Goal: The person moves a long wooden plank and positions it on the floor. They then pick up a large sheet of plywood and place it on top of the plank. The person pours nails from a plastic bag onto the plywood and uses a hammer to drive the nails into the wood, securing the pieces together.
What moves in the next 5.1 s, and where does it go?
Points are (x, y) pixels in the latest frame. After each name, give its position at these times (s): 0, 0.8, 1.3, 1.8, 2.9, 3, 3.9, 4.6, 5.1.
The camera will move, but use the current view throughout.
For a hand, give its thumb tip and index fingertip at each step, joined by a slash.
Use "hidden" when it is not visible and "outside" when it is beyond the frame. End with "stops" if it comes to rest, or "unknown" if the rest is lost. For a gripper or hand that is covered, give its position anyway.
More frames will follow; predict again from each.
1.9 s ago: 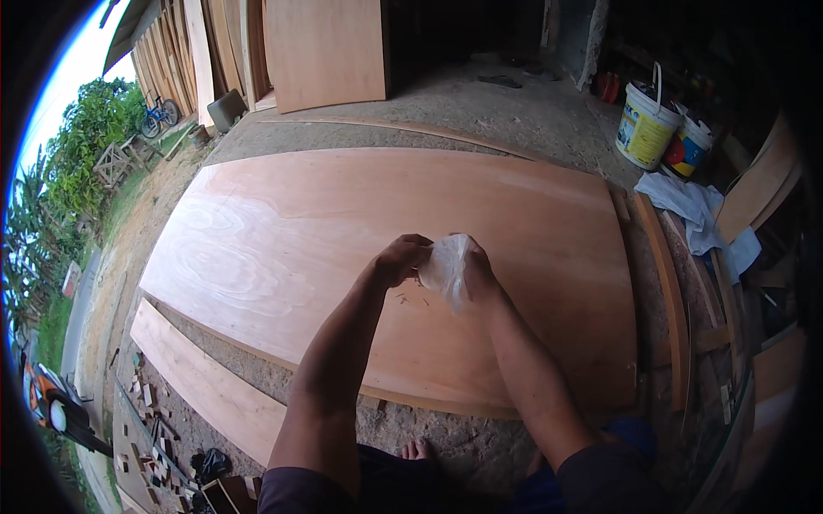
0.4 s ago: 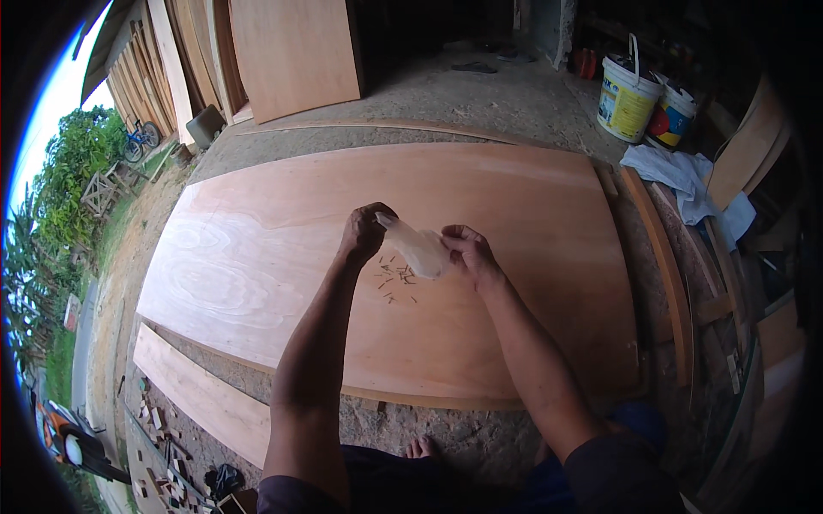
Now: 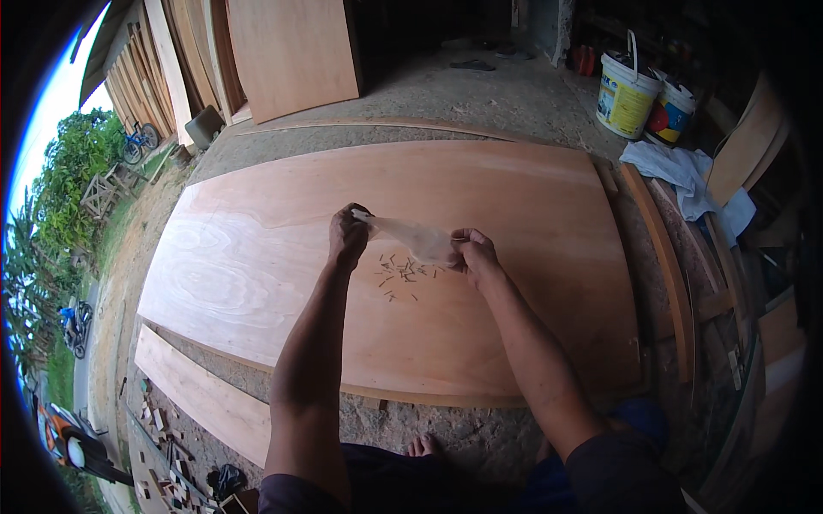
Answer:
clear plastic bag: (414, 239) (414, 214) (403, 213) (416, 193) hidden hidden hidden hidden hidden
green-handled hammer: hidden hidden hidden hidden hidden hidden (602, 463) (628, 409) (653, 349)
left hand: (364, 224)/(372, 218) (369, 207)/(370, 203) (361, 181)/(357, 182) (365, 156)/(366, 150) (403, 308)/(405, 303) (456, 285)/(458, 283) (572, 308)/(574, 302) (611, 338)/(611, 325) (621, 338)/(621, 327)
right hand: (451, 241)/(452, 234) (463, 213)/(464, 231) (461, 232)/(458, 238) (471, 248)/(471, 234) (460, 288)/(461, 284) (461, 297)/(461, 291) (595, 470)/(600, 461) (625, 434)/(624, 428) (647, 380)/(657, 356)

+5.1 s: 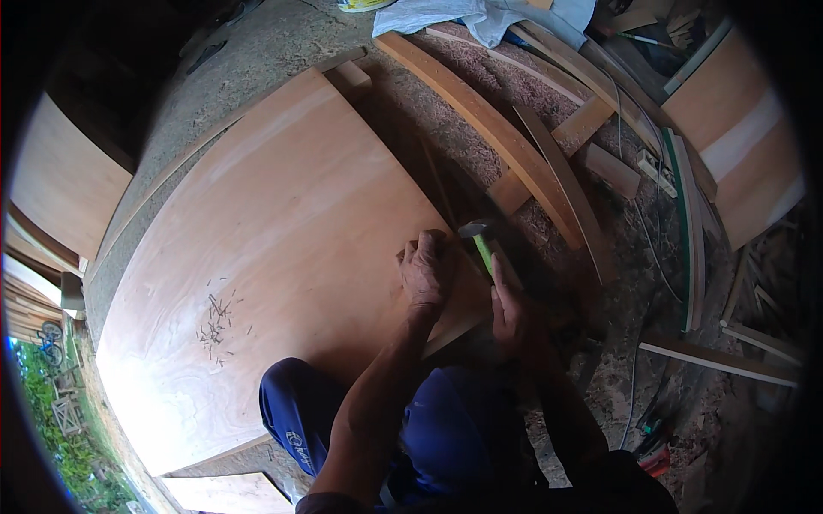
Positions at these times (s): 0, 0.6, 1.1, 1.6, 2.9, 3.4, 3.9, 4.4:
green-handled hammer: (486, 254) (468, 257) (490, 250) (485, 257) (471, 227) (431, 188) (434, 181) (428, 187)
left hand: (450, 248)/(440, 239) (447, 250)/(437, 236) (365, 243)/(365, 234) (213, 313)/(211, 307) (403, 196)/(391, 183) (413, 198)/(402, 184) (397, 195)/(383, 173) (407, 192)/(393, 174)
right hand: (498, 296)/(498, 259) (490, 294)/(488, 259) (493, 293)/(491, 255) (488, 290)/(484, 258) (479, 263)/(487, 222) (452, 231)/(446, 193) (454, 232)/(447, 191) (459, 235)/(444, 192)

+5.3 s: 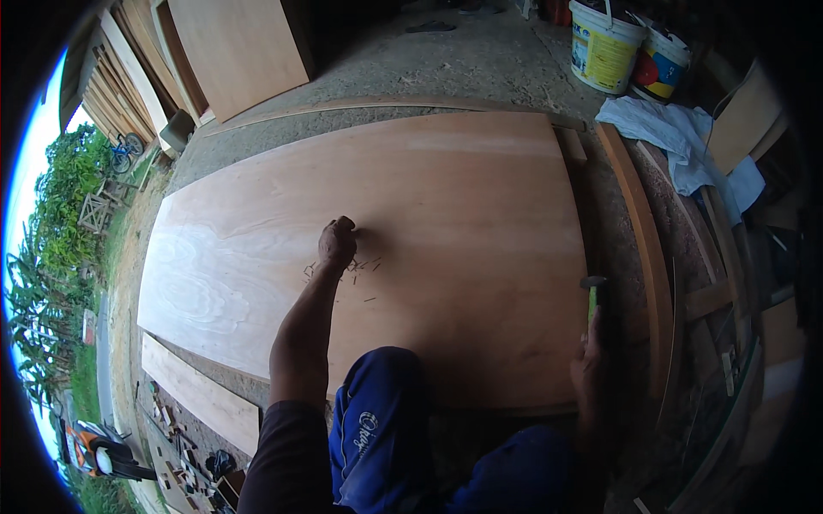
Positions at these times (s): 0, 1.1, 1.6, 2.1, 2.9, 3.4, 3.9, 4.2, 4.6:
green-handled hammer: (593, 306) (592, 296) (594, 244) (587, 234) (584, 236) (585, 249) (584, 250) (587, 250) (593, 251)
left hand: (347, 235)/(349, 228) (561, 231)/(560, 225) (564, 234)/(561, 225) (562, 235)/(562, 220) (559, 231)/(559, 210) (443, 230)/(444, 228) (343, 263)/(348, 258) (345, 264)/(350, 259) (506, 185)/(508, 180)
right hand: (587, 338)/(598, 309) (582, 327)/(599, 306) (589, 285)/(604, 256) (591, 277)/(600, 247) (584, 285)/(598, 249) (577, 279)/(591, 250) (578, 280)/(592, 254) (578, 280)/(593, 257) (580, 280)/(600, 259)

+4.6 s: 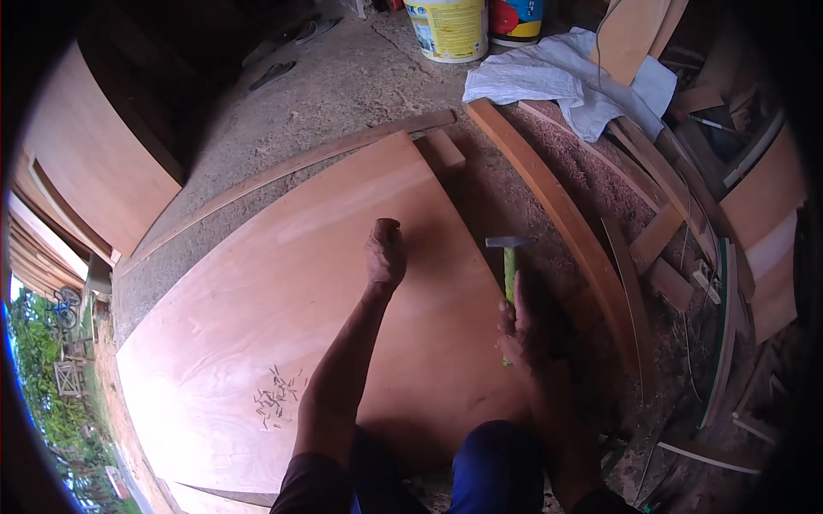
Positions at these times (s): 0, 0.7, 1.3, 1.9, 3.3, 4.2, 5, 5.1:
green-handled hammer: (509, 267) (467, 204) (459, 191) (456, 207) (469, 225) (451, 174) (436, 153) (431, 170)
left hand: (393, 233)/(393, 226) (445, 209)/(438, 201) (440, 208)/(422, 194) (442, 204)/(427, 194) (317, 271)/(312, 257) (428, 173)/(416, 162) (409, 173)/(401, 162) (411, 174)/(403, 163)
right hand: (505, 305)/(520, 274) (483, 248)/(486, 213) (480, 238)/(476, 201) (477, 255)/(469, 215) (465, 260)/(479, 229) (461, 215)/(464, 183) (454, 205)/(450, 170) (456, 208)/(451, 173)

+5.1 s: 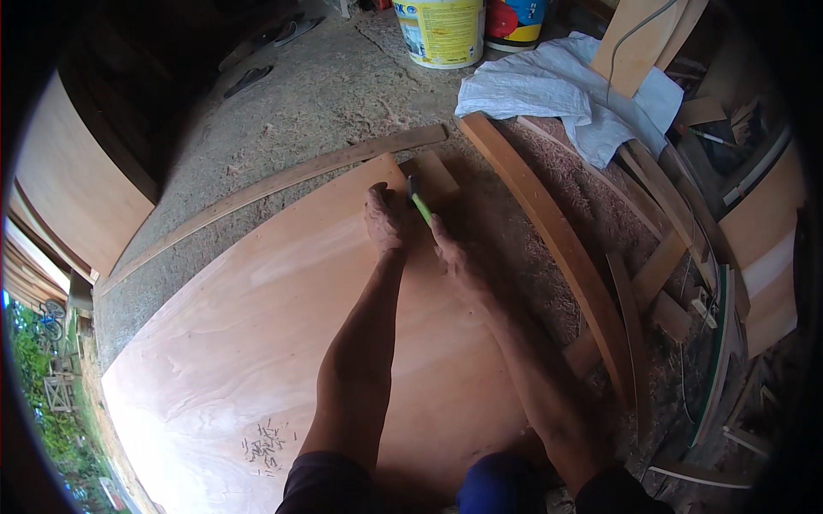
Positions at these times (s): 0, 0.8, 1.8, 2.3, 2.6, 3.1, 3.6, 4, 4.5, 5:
green-handled hammer: (420, 206) (436, 240) (429, 272) (446, 280) (437, 303) (386, 317) (390, 309) (396, 299) (403, 296) (396, 298)
left hand: (396, 202)/(387, 188) (397, 272)/(391, 252) (271, 413)/(270, 411) (300, 419)/(300, 415) (294, 416)/(292, 410) (341, 321)/(340, 309) (360, 307)/(350, 296) (366, 305)/(357, 294) (368, 298)/(360, 285) (377, 291)/(366, 280)
right hand: (448, 251)/(444, 209) (432, 279)/(447, 245) (437, 300)/(445, 263) (461, 316)/(460, 278) (452, 337)/(449, 305) (415, 363)/(401, 320) (420, 355)/(407, 314) (425, 346)/(411, 304) (431, 342)/(418, 302) (425, 344)/(412, 304)

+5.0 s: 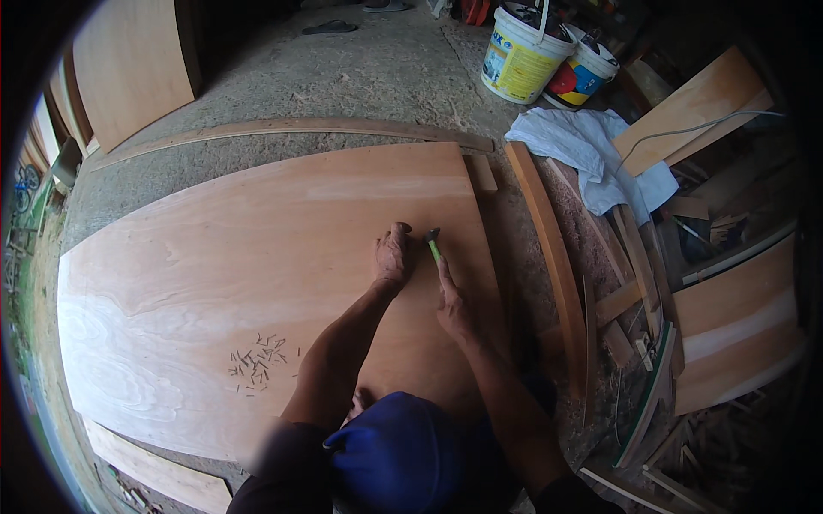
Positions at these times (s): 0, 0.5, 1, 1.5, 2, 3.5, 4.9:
green-handled hammer: (435, 249) (440, 239) (442, 225) (451, 244) (432, 248) (359, 256) (343, 247)
left hand: (413, 242)/(409, 229) (419, 242)/(414, 230) (412, 239)/(405, 222) (411, 241)/(409, 223) (355, 328)/(356, 315) (319, 255)/(315, 250) (332, 249)/(326, 243)
right hand: (443, 293)/(447, 257) (447, 287)/(454, 248) (449, 276)/(458, 234) (450, 284)/(460, 252) (432, 284)/(436, 252) (379, 300)/(372, 263) (361, 286)/(356, 251)

